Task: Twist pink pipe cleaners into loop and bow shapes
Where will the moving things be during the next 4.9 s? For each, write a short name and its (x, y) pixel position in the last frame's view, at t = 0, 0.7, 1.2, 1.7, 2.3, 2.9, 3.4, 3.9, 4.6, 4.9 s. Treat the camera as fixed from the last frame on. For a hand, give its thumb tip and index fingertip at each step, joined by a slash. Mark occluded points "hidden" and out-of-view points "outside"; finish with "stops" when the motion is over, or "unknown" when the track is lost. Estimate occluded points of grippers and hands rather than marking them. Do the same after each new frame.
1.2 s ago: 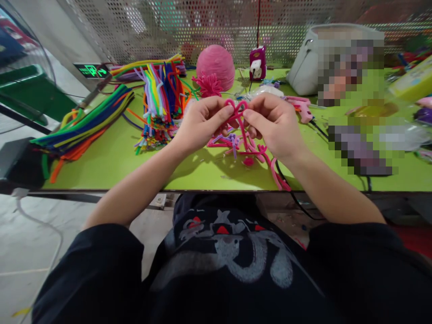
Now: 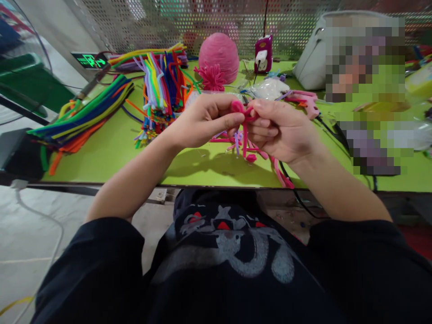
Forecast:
pink pipe cleaner bow: (244, 116) (241, 109) (240, 125) (243, 121) (245, 112) (248, 113) (246, 115) (253, 115) (244, 119) (240, 116)
left hand: (254, 119)/(237, 129) (248, 102)/(229, 119) (248, 130)/(232, 139) (250, 127)/(233, 137) (256, 121)/(240, 119) (256, 113)/(241, 116) (253, 118)/(240, 116) (251, 113)/(239, 120) (245, 124)/(232, 122) (247, 120)/(234, 118)
right hand: (243, 101)/(257, 114) (246, 105)/(255, 95) (239, 133)/(243, 126) (242, 112)/(252, 125) (239, 99)/(253, 116) (245, 100)/(252, 110) (239, 121)/(249, 117) (246, 103)/(254, 116) (240, 100)/(245, 118) (238, 102)/(246, 115)

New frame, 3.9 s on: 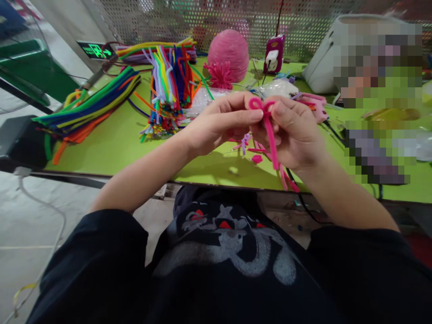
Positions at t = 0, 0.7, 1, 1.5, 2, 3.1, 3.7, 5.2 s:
pink pipe cleaner bow: (265, 115) (255, 119) (252, 116) (252, 116) (263, 109) (265, 110) (259, 117) (256, 130)
left hand: (262, 113)/(250, 120) (255, 124)/(242, 122) (258, 119)/(244, 117) (262, 116)/(246, 114) (264, 116)/(254, 100) (267, 108)/(254, 126) (265, 125)/(248, 128) (272, 138)/(250, 140)
right hand: (262, 102)/(266, 116) (254, 99)/(257, 118) (252, 101)/(258, 115) (251, 107)/(256, 120) (263, 91)/(265, 110) (259, 101)/(266, 104) (256, 115)/(261, 110) (259, 131)/(268, 134)

